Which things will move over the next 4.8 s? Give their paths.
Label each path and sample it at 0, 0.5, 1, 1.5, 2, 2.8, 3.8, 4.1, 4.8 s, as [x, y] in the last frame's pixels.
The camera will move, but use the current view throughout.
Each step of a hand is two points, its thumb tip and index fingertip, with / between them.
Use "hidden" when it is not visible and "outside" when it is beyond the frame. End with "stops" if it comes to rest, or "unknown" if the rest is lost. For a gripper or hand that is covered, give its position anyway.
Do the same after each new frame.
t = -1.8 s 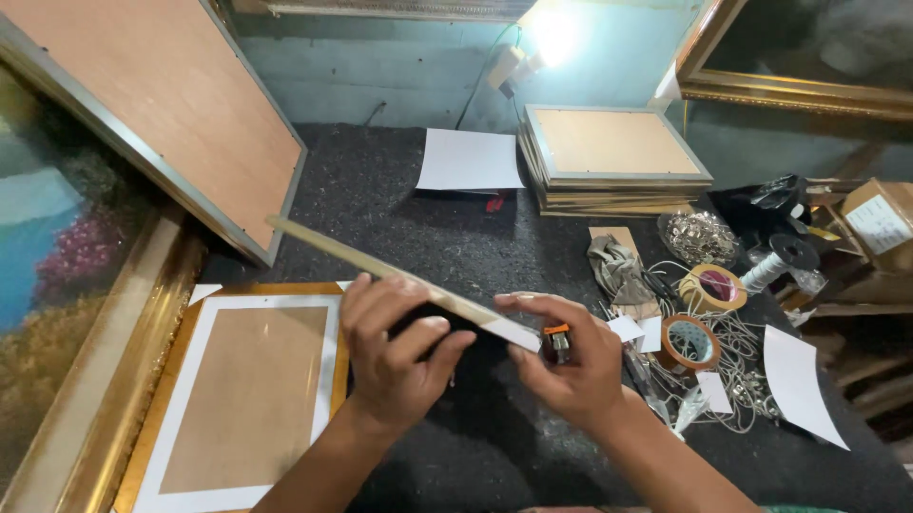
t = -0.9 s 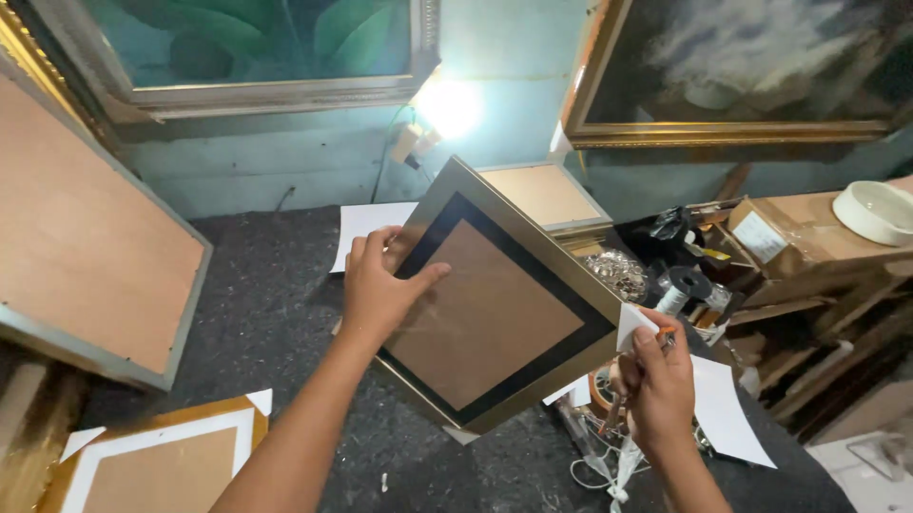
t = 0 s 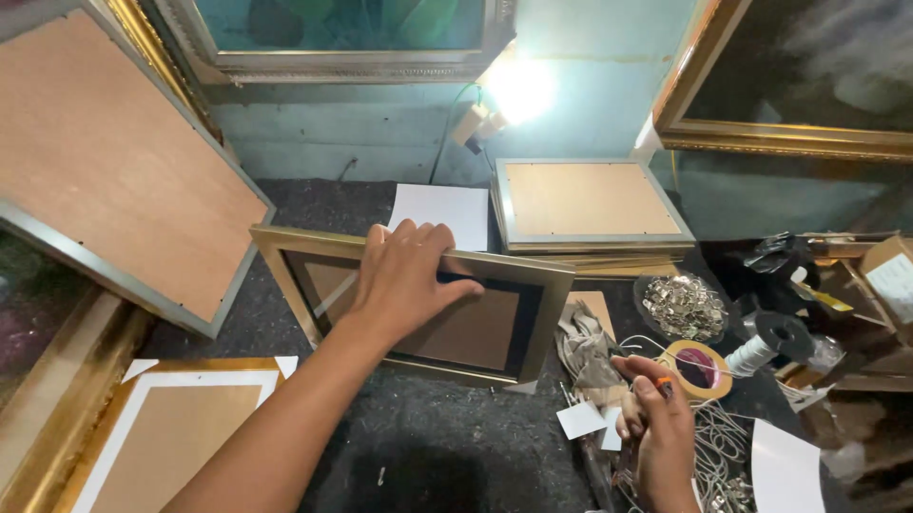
gold picture frame with black mat: [414, 306] [397, 317] [385, 322] [386, 329] [396, 325] [395, 313] [395, 307] [391, 312] [363, 349]
orange and metal stapler: [662, 390] [652, 430] outside outside [645, 394] [585, 343] [537, 355] [559, 344] [563, 437]
small white paper piece: hidden hidden [686, 506] [644, 442] [590, 359] [533, 306] [535, 296] [531, 303] [530, 378]
left hand: [480, 291]/[441, 263] [466, 310]/[438, 277] [470, 307]/[442, 285] [467, 314]/[434, 300] [496, 343]/[481, 284] [533, 317]/[522, 305] [540, 308]/[518, 299] [537, 315]/[517, 305] [533, 383]/[530, 367]
right hand: [639, 380]/[628, 366] [629, 416]/[622, 401] outside [702, 509]/outside [606, 376]/[614, 369] [544, 322]/[560, 314] [525, 348]/[560, 306] [538, 326]/[551, 308] [571, 379]/[541, 386]

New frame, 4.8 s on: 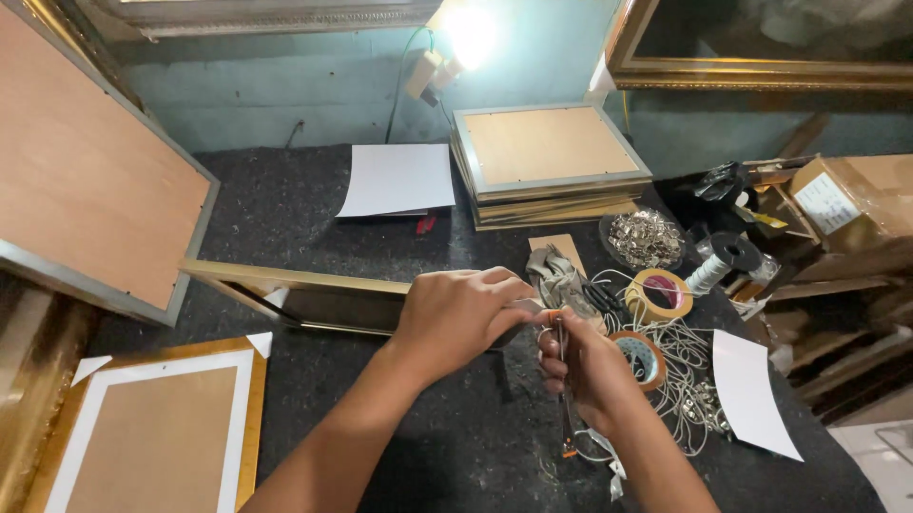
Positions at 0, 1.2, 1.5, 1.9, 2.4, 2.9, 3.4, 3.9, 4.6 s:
gold picture frame with black mat: [357, 304] [349, 408] [351, 407] [348, 399] [351, 321] [371, 280] [379, 266] [383, 275] [373, 290]
orange and metal stapler: [561, 363] [592, 456] [592, 452] [531, 433] [572, 380] [583, 284] [575, 275] [573, 275] [545, 303]
small white paper piece: [531, 308] [515, 480] [514, 478] [510, 464] [520, 343] [524, 281] [525, 268] [523, 266] [528, 282]
left hand: [533, 314]/[527, 300] [504, 484]/[518, 456] [503, 478]/[514, 450] [503, 470]/[510, 440] [519, 350]/[502, 333] [522, 277]/[504, 272] [525, 259]/[509, 250] [525, 262]/[514, 253] [520, 291]/[511, 269]
right hand: [562, 309]/[535, 320] [523, 481]/[516, 424] [527, 472]/[521, 426] [527, 462]/[508, 419] [574, 339]/[574, 361] [549, 280]/[540, 271] [535, 258]/[536, 263] [535, 258]/[536, 269] [516, 299]/[521, 269]

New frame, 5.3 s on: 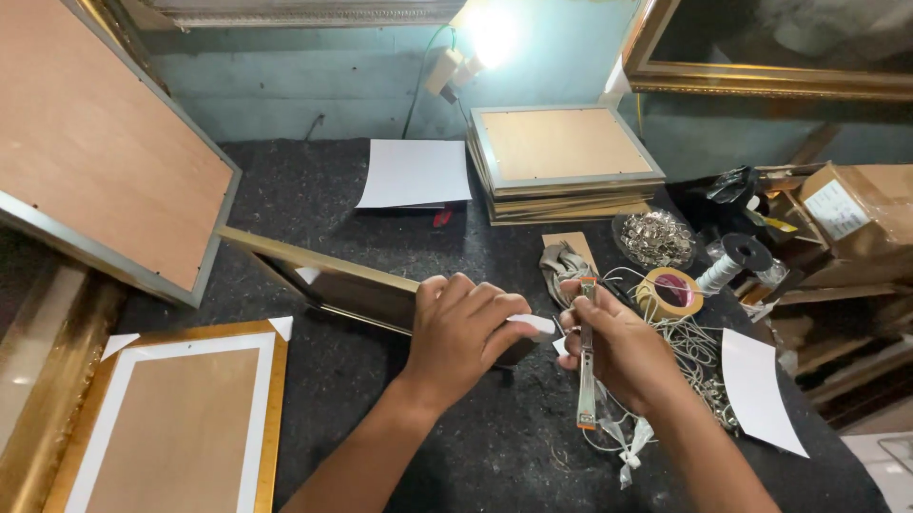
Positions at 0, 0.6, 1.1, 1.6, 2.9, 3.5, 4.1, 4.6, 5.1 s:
gold picture frame with black mat: [378, 296] [368, 353] [366, 358] [367, 355] [475, 259] [524, 238] [420, 221] [417, 210] [414, 207]
orange and metal stapler: [586, 349] [540, 381] [514, 416] [515, 413] [660, 299] [695, 341] [623, 341] [585, 345] [654, 332]
small white paper piece: [532, 323] [514, 422] [513, 438] [513, 429] [632, 292] [662, 319] [515, 293] [516, 283] [522, 280]
small white paper piece: [561, 346] [561, 346] [561, 346] [561, 346] [561, 346] [561, 346] [561, 346] [570, 343] [604, 336]
left hand: [536, 328]/[526, 309] [515, 438]/[498, 407] [514, 451]/[497, 421] [514, 442]/[497, 415] [390, 184]/[295, 141] [545, 150]/[472, 143] [493, 183]/[459, 153] [504, 168]/[457, 153] [507, 171]/[458, 156]
right hand: [577, 300]/[560, 292] [536, 411]/[524, 361] [514, 445]/[492, 396] [508, 432]/[501, 397] [646, 293]/[633, 285] [659, 360]/[670, 323] [608, 334]/[605, 320] [564, 356]/[581, 340] [630, 325]/[626, 327]

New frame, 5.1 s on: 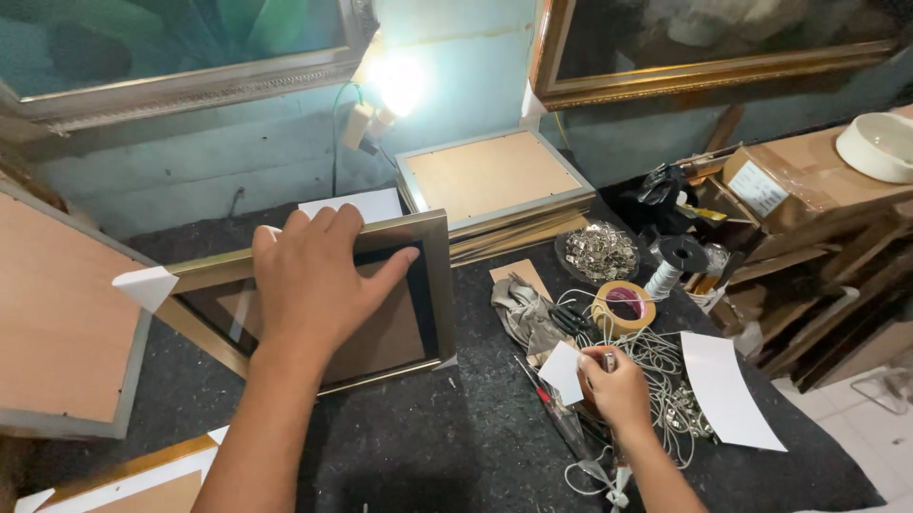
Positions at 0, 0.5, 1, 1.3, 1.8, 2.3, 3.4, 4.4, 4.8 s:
gold picture frame with black mat: [314, 311] [319, 318] [312, 334] [309, 338] [308, 334] [302, 339] [296, 469] outside outside
orange and metal stapler: [608, 363] [546, 333] [468, 309] [472, 309] [479, 313] [464, 291] [531, 416] outside outside
small white paper piece: [564, 372] [501, 297] [441, 243] [435, 253] [432, 245] [431, 255] [479, 423] outside outside
left hand: [408, 251]/[354, 243] [441, 296]/[423, 236] [427, 291]/[418, 241] [430, 275]/[416, 244] [423, 259]/[414, 240] [426, 268]/[417, 250] [461, 447]/[463, 429] outside outside
right hand: [583, 361]/[581, 361] [528, 302]/[535, 295] [449, 268]/[462, 270] [450, 274]/[462, 278] [455, 300]/[451, 276] [439, 283]/[450, 246] [522, 389]/[533, 411] outside outside

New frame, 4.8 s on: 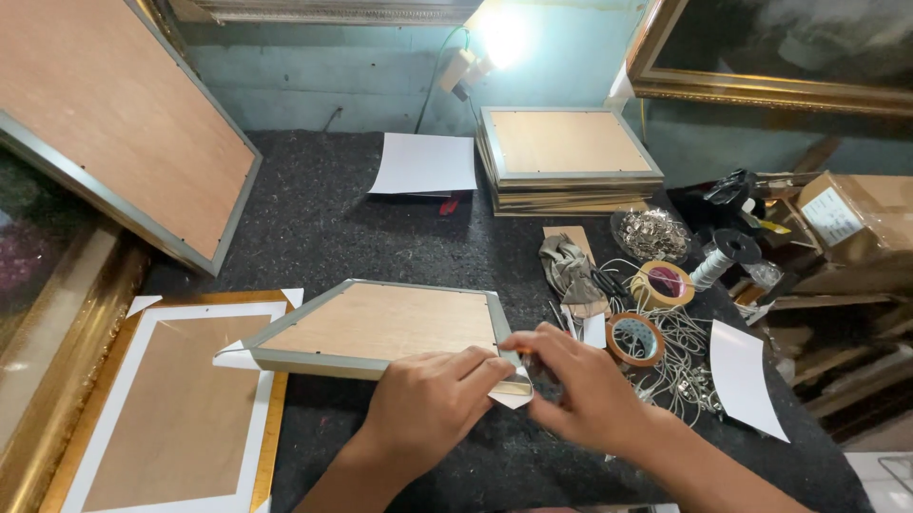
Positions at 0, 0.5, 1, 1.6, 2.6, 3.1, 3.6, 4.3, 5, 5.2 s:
gold picture frame with black mat: [382, 331] [358, 262] [397, 199] [417, 169] [422, 185] [423, 185] [403, 180] [348, 226] [323, 308] [320, 311]
orange and metal stapler: [525, 362] [563, 337] [573, 216] [571, 166] [549, 187] [553, 171] [555, 182] [542, 265] [439, 356] [436, 362]
small white paper piece: hidden hidden [486, 269] [477, 251] [473, 271] [469, 274] [467, 273] hidden hidden hidden
small white paper piece: [511, 393] [495, 296] [514, 194] [517, 165] [516, 160] [521, 162] [512, 174] [466, 273] [436, 378] [431, 387]
left hand: [489, 389]/[508, 371] [481, 302]/[495, 279] [505, 193]/[495, 180] [509, 146]/[506, 140] [519, 158]/[519, 151] [528, 149]/[522, 138] [500, 161]/[506, 146] [458, 275]/[466, 251] [420, 376]/[425, 360] [418, 386]/[422, 366]
right hand: [533, 395]/[503, 346] [563, 274]/[559, 313] [536, 215]/[537, 188] [539, 169]/[535, 162] [524, 166]/[525, 139] [525, 163]/[526, 139] [515, 194]/[519, 163] [528, 238]/[528, 261] [427, 387]/[417, 329] [424, 395]/[420, 339]

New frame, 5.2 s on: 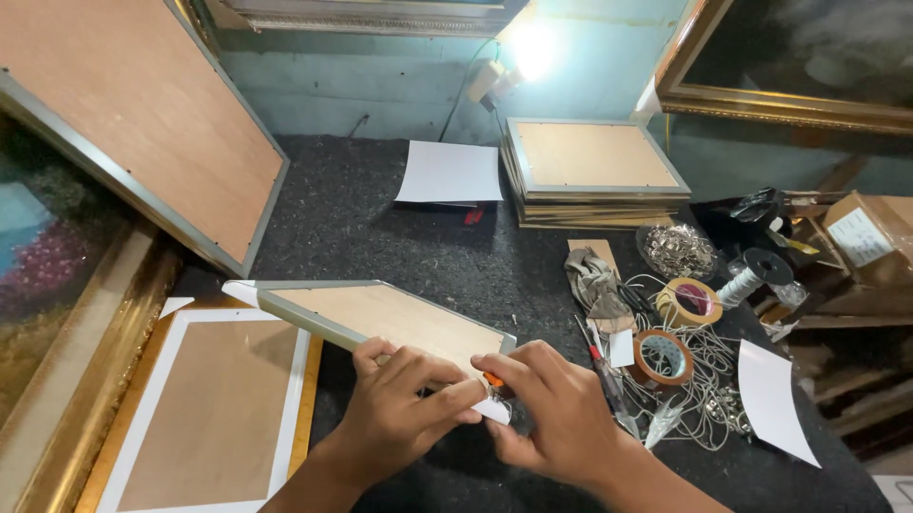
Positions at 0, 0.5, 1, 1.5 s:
gold picture frame with black mat: [382, 331] [368, 333] [349, 339] [382, 283]
orange and metal stapler: [496, 385] [476, 405] [522, 397] [629, 363]
small white paper piece: [494, 410] [468, 420] [450, 440] [513, 346]
left hand: [481, 409]/[483, 388] [457, 424]/[446, 401] [437, 447]/[438, 416] [507, 360]/[505, 329]
right hand: [485, 418]/[480, 361] [469, 434]/[465, 387] [530, 396]/[505, 403] [621, 356]/[624, 330]

